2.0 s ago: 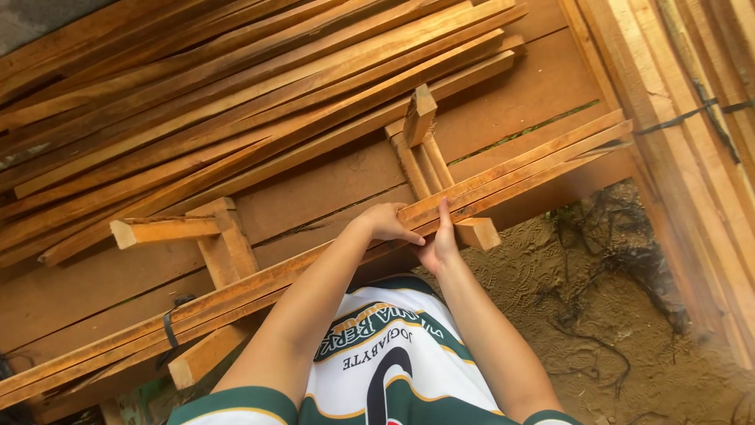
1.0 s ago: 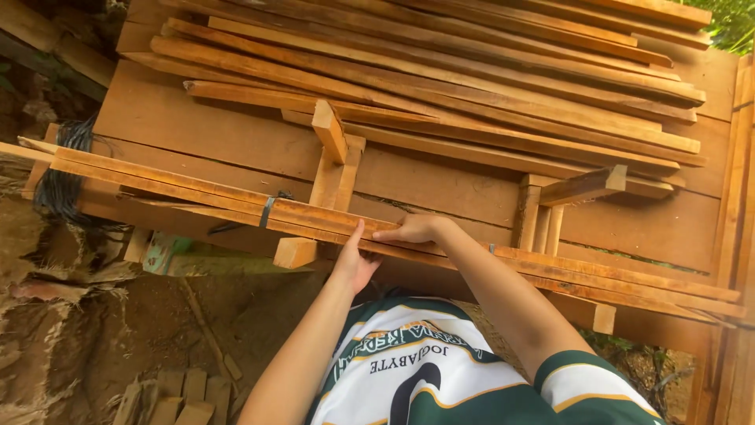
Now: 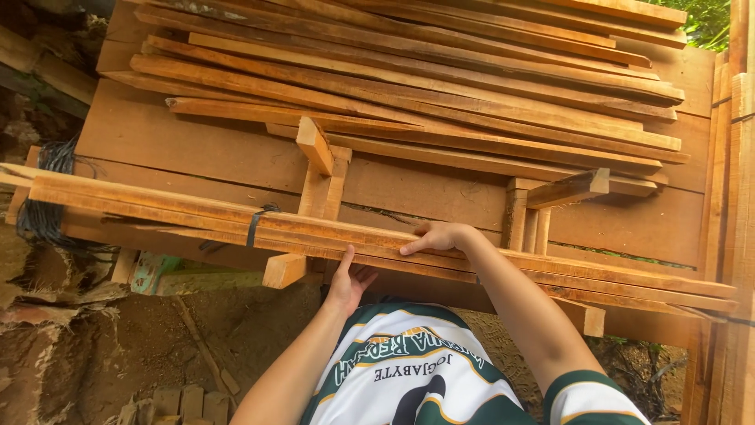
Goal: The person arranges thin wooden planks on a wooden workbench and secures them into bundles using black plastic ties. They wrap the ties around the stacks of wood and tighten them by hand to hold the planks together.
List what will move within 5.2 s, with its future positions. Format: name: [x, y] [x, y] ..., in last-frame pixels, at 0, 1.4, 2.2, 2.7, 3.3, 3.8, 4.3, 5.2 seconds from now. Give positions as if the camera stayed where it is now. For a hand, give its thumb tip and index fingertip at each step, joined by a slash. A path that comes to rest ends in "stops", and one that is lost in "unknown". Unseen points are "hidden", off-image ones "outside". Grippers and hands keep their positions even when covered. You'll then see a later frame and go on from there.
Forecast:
tied bundle of thin wooden planks: [363, 244] [369, 241] [369, 247] [369, 248] [369, 248] [370, 245] [368, 242] [354, 225]
left hand: [350, 240]/[355, 255] [417, 246]/[398, 225] [493, 271]/[477, 241] [495, 274]/[479, 238] [479, 261]/[479, 222] [388, 272]/[405, 224] [387, 270]/[402, 223] [211, 212]/[206, 202]
right hand: [407, 250]/[416, 241] [433, 232]/[442, 230] [530, 239]/[492, 257] [523, 246]/[487, 254] [489, 272]/[476, 288] [429, 280]/[433, 226] [427, 278]/[433, 225] [276, 195]/[287, 172]

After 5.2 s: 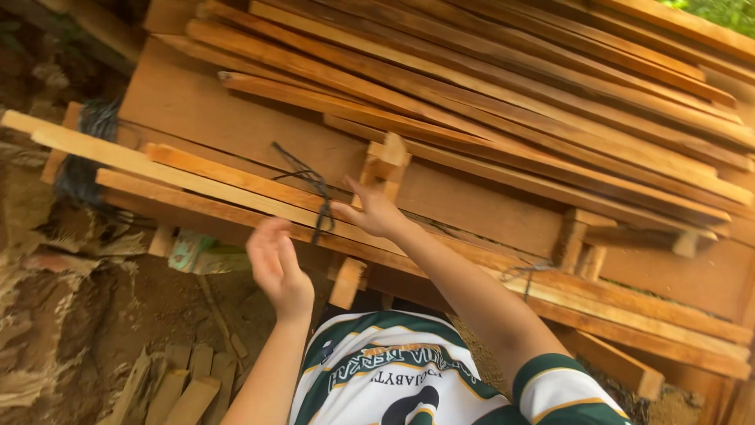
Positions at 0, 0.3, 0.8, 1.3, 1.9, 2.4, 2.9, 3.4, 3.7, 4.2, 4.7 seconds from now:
tied bundle of thin wooden planks: [413, 251] [410, 246] [411, 243] [418, 248] [400, 257] [394, 258] [392, 259] [411, 258] [419, 294] [494, 368] [609, 371]
left hand: [284, 234]/[278, 221] [262, 193]/[282, 219] [272, 194]/[289, 211] [273, 190]/[295, 213] [342, 290]/[346, 301] [378, 254]/[368, 262] [357, 244]/[363, 251] [375, 244]/[375, 248] [382, 304]/[383, 285] [513, 410]/[474, 348] [712, 403]/[623, 345]
right hand: [337, 207]/[347, 180] [294, 199]/[322, 182] [284, 198]/[315, 194] [322, 180]/[327, 173] [480, 293]/[489, 284] [470, 278]/[486, 275] [468, 278]/[481, 274] [491, 297]/[508, 286] [527, 358]/[550, 333] outside outside

